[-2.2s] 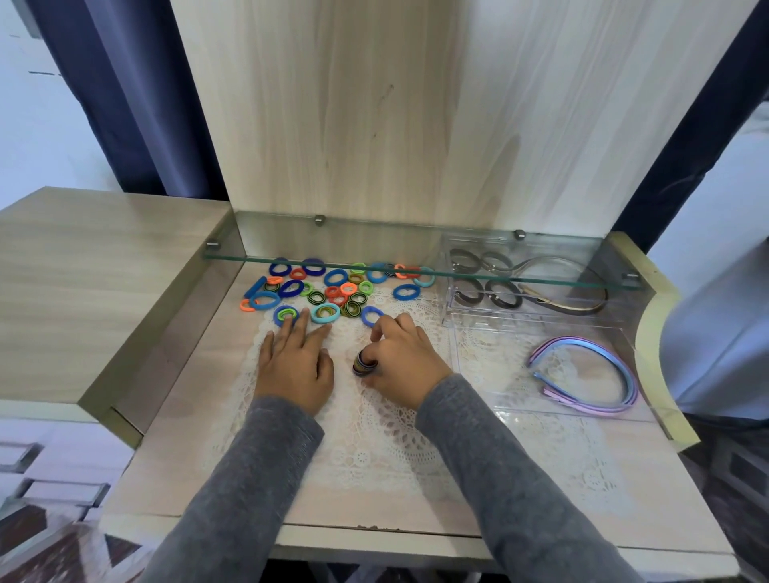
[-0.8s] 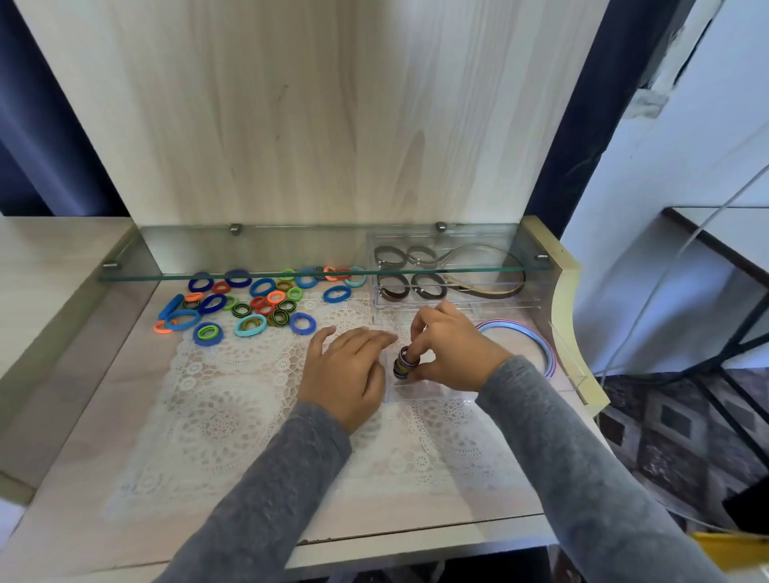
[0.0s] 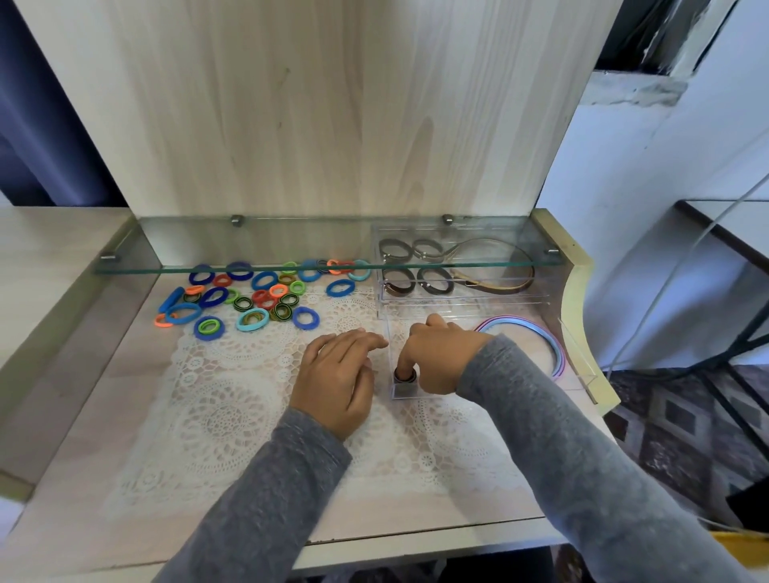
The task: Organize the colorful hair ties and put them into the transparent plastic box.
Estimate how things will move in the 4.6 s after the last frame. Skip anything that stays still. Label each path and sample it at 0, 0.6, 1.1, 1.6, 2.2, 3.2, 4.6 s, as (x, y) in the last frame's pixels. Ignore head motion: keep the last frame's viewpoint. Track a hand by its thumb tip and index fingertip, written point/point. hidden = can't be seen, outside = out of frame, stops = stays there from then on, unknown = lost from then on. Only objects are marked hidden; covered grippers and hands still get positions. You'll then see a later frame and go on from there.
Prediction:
small lime green hair tie: (209, 326) (209, 326) (209, 326) (209, 326) (209, 326) (218, 326) (247, 347)
left hand: (364, 363)/(384, 344) (382, 404)/(401, 378) (407, 402)/(406, 356) (406, 403)/(406, 359) (260, 341)/(257, 316) (215, 341)/(205, 331) (244, 357)/(241, 352)
right hand: (417, 367)/(391, 371) (435, 357)/(396, 373) (421, 363)/(417, 372) (419, 363)/(413, 373) (341, 339)/(329, 325) (280, 324)/(286, 317) (284, 319)/(285, 309)

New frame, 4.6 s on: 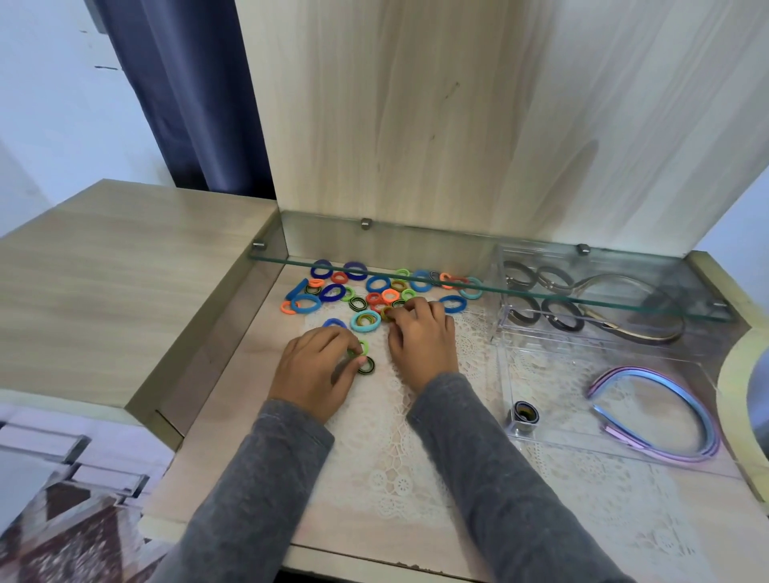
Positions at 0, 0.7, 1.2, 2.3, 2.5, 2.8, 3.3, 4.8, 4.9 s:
small lime green hair tie: (363, 349) (363, 364) hidden hidden hidden hidden hidden hidden hidden
turquoise hair tie: (365, 321) (365, 321) (365, 321) (351, 324) (348, 324) (357, 328) stops
small dark green hair tie: (400, 308) (400, 308) (400, 308) (394, 306) (371, 309) (365, 341) (369, 349) hidden hidden
small olive green hair tie: (389, 314) (387, 333) (361, 358) hidden hidden hidden hidden hidden hidden
left hand: (361, 358)/(356, 353) (366, 375)/(366, 367) (327, 348)/(330, 335) (391, 308)/(391, 302) (368, 316)/(368, 312) (360, 354)/(359, 345) (361, 363)/(363, 356) (336, 339)/(333, 304) (335, 339)/(334, 303)
right hand: (396, 326)/(396, 316) (397, 336)/(394, 337) (374, 362)/(371, 357) (416, 356)/(430, 336) (415, 355)/(431, 334) (415, 351)/(432, 329) (414, 352)/(430, 330) (376, 380)/(365, 361) (376, 378)/(367, 360)

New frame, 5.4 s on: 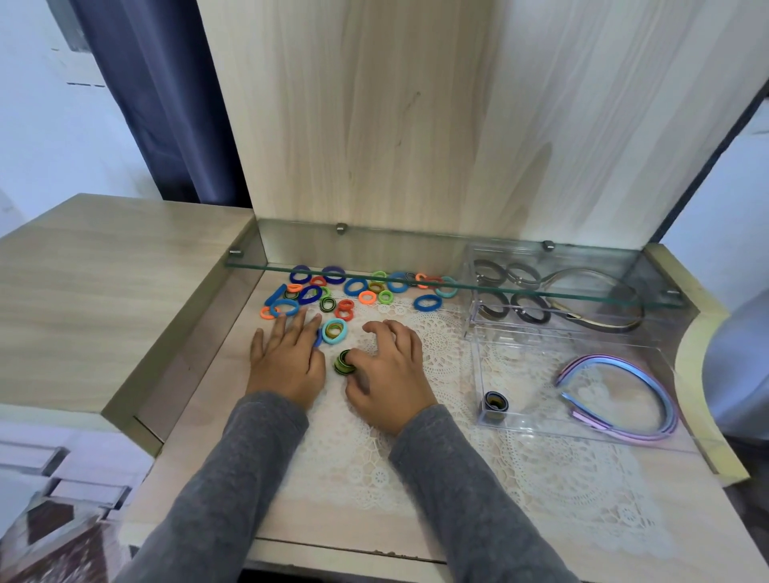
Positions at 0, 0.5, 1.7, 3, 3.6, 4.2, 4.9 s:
stack of green hair ties: (345, 363) (372, 384) (517, 377) (517, 416) (521, 411) stops
left hand: (314, 343)/(315, 306) (322, 356)/(335, 334) (489, 383)/(514, 359) (492, 422)/(516, 401) (508, 416)/(517, 385) (511, 417)/(514, 397) (494, 384)/(496, 397)
right hand: (353, 376)/(352, 368) (376, 381)/(371, 375) (513, 387)/(512, 373) (545, 410)/(517, 413) (564, 395)/(532, 406) (552, 396)/(532, 408) (538, 391)/(512, 388)

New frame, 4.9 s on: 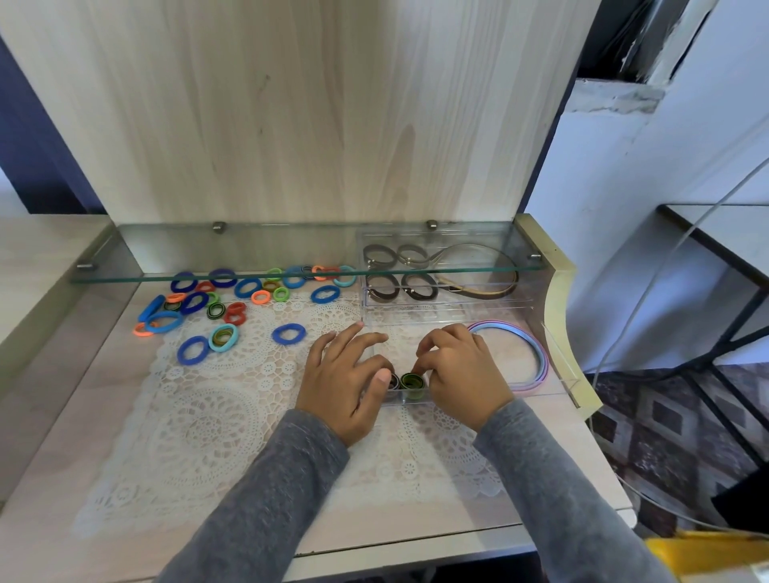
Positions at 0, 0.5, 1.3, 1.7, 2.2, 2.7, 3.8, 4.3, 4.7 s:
turquoise hair tie: (223, 338) (223, 338) (223, 338) (223, 338) (223, 340) (221, 339) (193, 333) (179, 337) (168, 341)
small red hair tie: (234, 319) (234, 319) (234, 319) (234, 319) (234, 319) (234, 316) (232, 337) (227, 347) hidden
small red hair tie: (236, 309) (236, 309) (236, 309) (236, 309) (236, 309) (236, 309) (236, 329) (239, 331) (241, 333)
left hand: (380, 364)/(390, 376) (380, 363)/(391, 368) (280, 349)/(284, 332) (211, 358)/(201, 347) (219, 358)/(212, 351) (204, 353)/(205, 349) (193, 363)/(208, 343) (179, 372)/(187, 345) (169, 352)/(174, 333)
right hand: (426, 363)/(405, 364) (425, 363)/(404, 363) (371, 351)/(349, 338) (283, 373)/(276, 355) (261, 347)/(257, 312) (252, 348)/(234, 313) (245, 339)/(241, 337) (242, 345)/(235, 339) (255, 338)/(251, 330)

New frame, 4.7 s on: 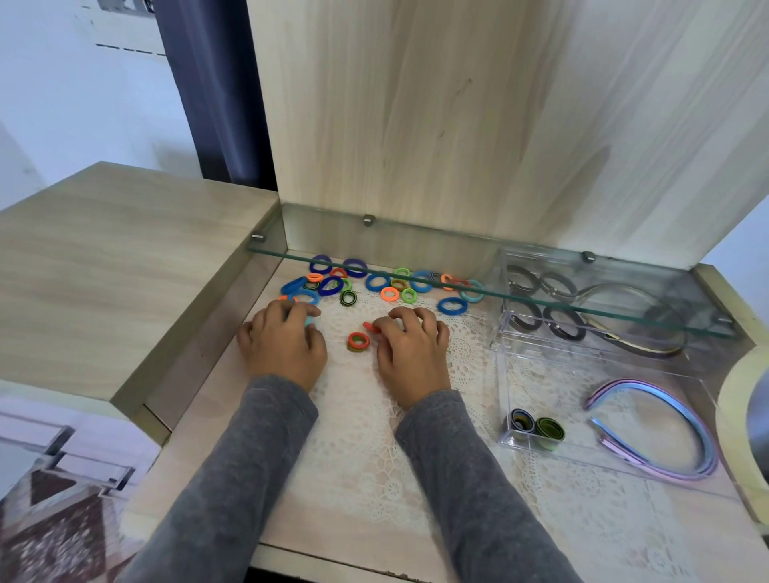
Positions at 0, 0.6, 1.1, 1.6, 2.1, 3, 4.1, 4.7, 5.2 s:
stack of red and olive hair ties: (358, 341) (358, 341) (358, 341) (358, 341) (358, 341) (358, 341) (368, 354) (384, 374) (432, 377)
turquoise hair tie: (309, 321) hidden hidden hidden hidden (291, 321) stops
small dark green hair tie: (347, 298) (343, 302) (340, 312) (342, 322) (353, 322) (361, 333) hidden hidden hidden
left hand: (306, 330)/(312, 314) (327, 313)/(336, 305) (331, 321)/(329, 318) (325, 330)/(329, 327) (336, 329)/(341, 324) (325, 332)/(342, 313) (319, 336)/(334, 318) (347, 387)/(373, 364) (396, 386)/(423, 359)
right hand: (383, 336)/(379, 327) (382, 334)/(382, 330) (380, 336)/(378, 330) (373, 340)/(369, 335) (382, 341)/(375, 331) (378, 349)/(367, 329) (365, 356)/(364, 343) (380, 377)/(383, 367) (422, 383)/(424, 368)

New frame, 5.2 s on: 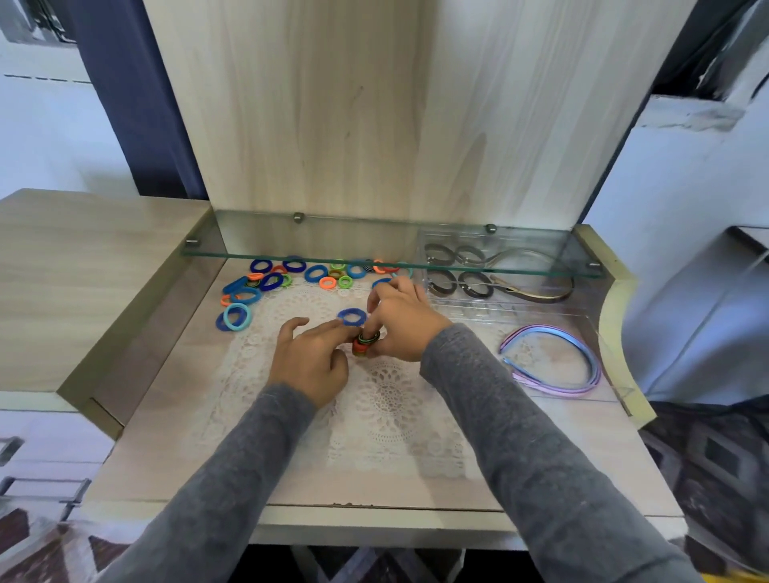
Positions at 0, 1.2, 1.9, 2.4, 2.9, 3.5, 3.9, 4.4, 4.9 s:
stack of red and olive hair ties: (364, 343) (488, 363) (488, 377) (491, 377) (487, 376) stops
left hand: (332, 354)/(357, 330) (447, 347)/(474, 338) (457, 371)/(490, 365) (460, 371)/(490, 369) (471, 362)/(477, 359) (467, 355)/(476, 357) (458, 336)/(462, 353) (447, 335)/(448, 352) (449, 336)/(444, 356)
right hand: (353, 347)/(356, 336) (487, 366)/(474, 355) (491, 355)/(496, 367) (514, 347)/(490, 365) (513, 359)/(503, 372) (516, 355)/(503, 367) (506, 357)/(478, 359) (509, 355)/(475, 352) (488, 355)/(459, 358)

